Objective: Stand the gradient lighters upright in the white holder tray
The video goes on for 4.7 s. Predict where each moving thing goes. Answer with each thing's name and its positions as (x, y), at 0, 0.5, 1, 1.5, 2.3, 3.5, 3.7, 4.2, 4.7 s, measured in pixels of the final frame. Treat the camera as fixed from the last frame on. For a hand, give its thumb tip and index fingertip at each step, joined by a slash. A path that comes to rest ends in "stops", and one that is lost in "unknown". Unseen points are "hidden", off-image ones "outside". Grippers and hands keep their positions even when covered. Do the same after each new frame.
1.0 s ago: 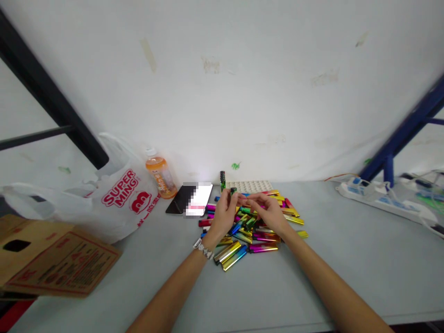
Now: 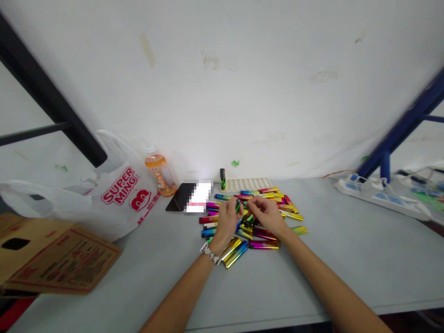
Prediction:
green-gold gradient lighter: (238, 207) (236, 207) (236, 208) (235, 207) (235, 200) (226, 177) stops
left hand: (237, 196)/(240, 213) (235, 192)/(240, 214) (235, 195)/(239, 213) (234, 194)/(238, 213) (225, 194)/(235, 192) (218, 203)/(221, 205) (214, 203)/(216, 205) (214, 206)/(220, 207) (231, 209)/(236, 212)
right hand: (247, 203)/(248, 210) (248, 202)/(248, 210) (249, 199)/(249, 206) (248, 200)/(248, 207) (239, 197)/(237, 193) (231, 177)/(226, 169) (233, 182)/(227, 167) (239, 203)/(234, 201) (252, 208)/(254, 204)

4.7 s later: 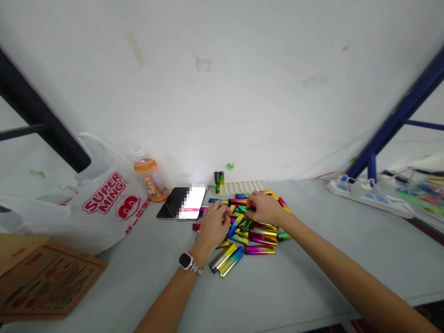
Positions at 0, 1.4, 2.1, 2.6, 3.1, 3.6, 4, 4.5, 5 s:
green-gold gradient lighter: (250, 208) (228, 209) (228, 215) (228, 216) (228, 215) (228, 215) (232, 217) (229, 191) (221, 182)
left hand: (226, 214)/(231, 217) (235, 206)/(234, 210) (227, 203)/(231, 222) (223, 202)/(233, 225) (228, 203)/(231, 223) (226, 201)/(229, 222) (223, 202)/(235, 214) (217, 201)/(223, 200) (225, 206)/(226, 215)
right hand: (248, 213)/(249, 208) (244, 207)/(243, 213) (241, 210)/(241, 216) (240, 211)/(240, 216) (240, 211)/(239, 216) (240, 211)/(239, 216) (233, 218)/(231, 210) (231, 187)/(231, 183) (221, 179)/(219, 177)

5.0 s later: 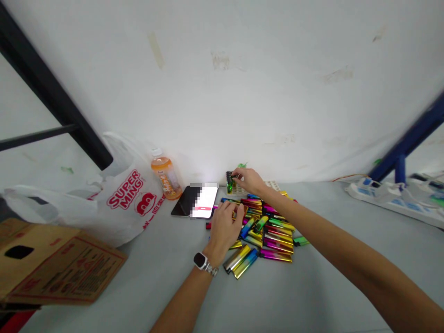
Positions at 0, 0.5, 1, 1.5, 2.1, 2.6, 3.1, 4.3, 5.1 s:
green-gold gradient lighter: hidden hidden hidden (261, 220) (266, 219) (263, 211) (258, 215) (256, 217) (254, 220)
left hand: (240, 206)/(241, 216) (219, 205)/(225, 212) (218, 205)/(224, 212) (243, 216)/(243, 216) (248, 213)/(249, 218) (263, 216)/(258, 209) (261, 216)/(257, 214) (252, 203)/(263, 223) (252, 205)/(258, 226)
right hand: (234, 179)/(232, 176) (235, 177)/(234, 175) (238, 182)/(235, 172) (267, 220)/(258, 217) (267, 222)/(262, 217) (262, 216)/(258, 210) (259, 223)/(252, 212) (260, 221)/(263, 229) (260, 224)/(262, 233)

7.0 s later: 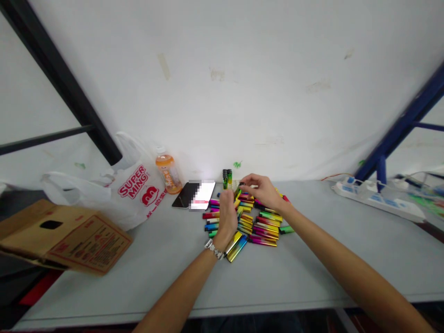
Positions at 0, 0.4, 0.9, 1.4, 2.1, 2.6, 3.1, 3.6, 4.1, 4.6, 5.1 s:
green-gold gradient lighter: (238, 192) (230, 177) stops
green-gold gradient lighter: hidden hidden hidden hidden hidden hidden (248, 205) (247, 204) (244, 198) (236, 201) (235, 204)
left hand: (230, 192)/(236, 195) (226, 202)/(226, 208) (221, 201)/(220, 208) (227, 205)/(228, 209) (233, 197)/(234, 200) (233, 198)/(235, 201) (236, 202)/(238, 204) (237, 202)/(239, 204) (242, 203)/(242, 201) (242, 201)/(241, 210) (243, 200)/(237, 214)
right hand: (241, 188)/(241, 185) (232, 176)/(229, 174) (231, 176)/(230, 175) (239, 188)/(235, 177) (246, 210)/(245, 204) (252, 202)/(257, 205) (250, 210)/(245, 203) (248, 210)/(247, 204) (241, 198)/(242, 198) (251, 196)/(249, 198) (246, 200)/(246, 203)

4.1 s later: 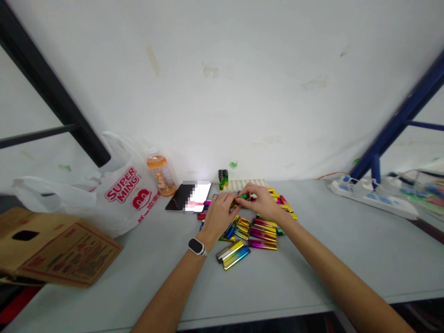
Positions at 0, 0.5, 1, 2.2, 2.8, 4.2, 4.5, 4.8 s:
green-gold gradient lighter: (239, 200) (231, 204) (230, 206) (229, 207) (232, 212) (224, 180) stops
left hand: (238, 205)/(238, 203) (237, 203)/(237, 213) (239, 202)/(233, 217) (239, 202)/(232, 217) (226, 198)/(237, 216) (220, 195)/(224, 205) (221, 196)/(225, 206) (216, 195)/(222, 204)
right hand: (237, 200)/(238, 200) (246, 198)/(245, 200) (242, 202)/(242, 205) (241, 204)/(241, 209) (235, 216)/(231, 209) (225, 180)/(228, 178) (228, 183)/(226, 176) (229, 186)/(227, 174)

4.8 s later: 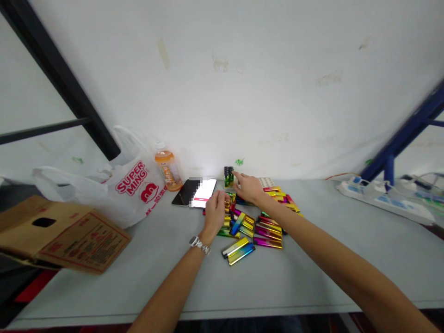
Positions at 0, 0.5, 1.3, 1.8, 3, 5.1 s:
red gradient lighter: hidden hidden hidden (241, 193) (256, 200) (242, 201)
left hand: (223, 192)/(228, 200) (218, 193)/(227, 199) (229, 193)/(233, 202) (233, 195)/(234, 202) (238, 198)/(237, 206) (250, 198)/(246, 199)
right hand: (236, 184)/(233, 171) (244, 225)/(235, 218) (249, 210)/(241, 201) (243, 196)/(244, 194) (256, 190)/(253, 206) (248, 193)/(243, 196)

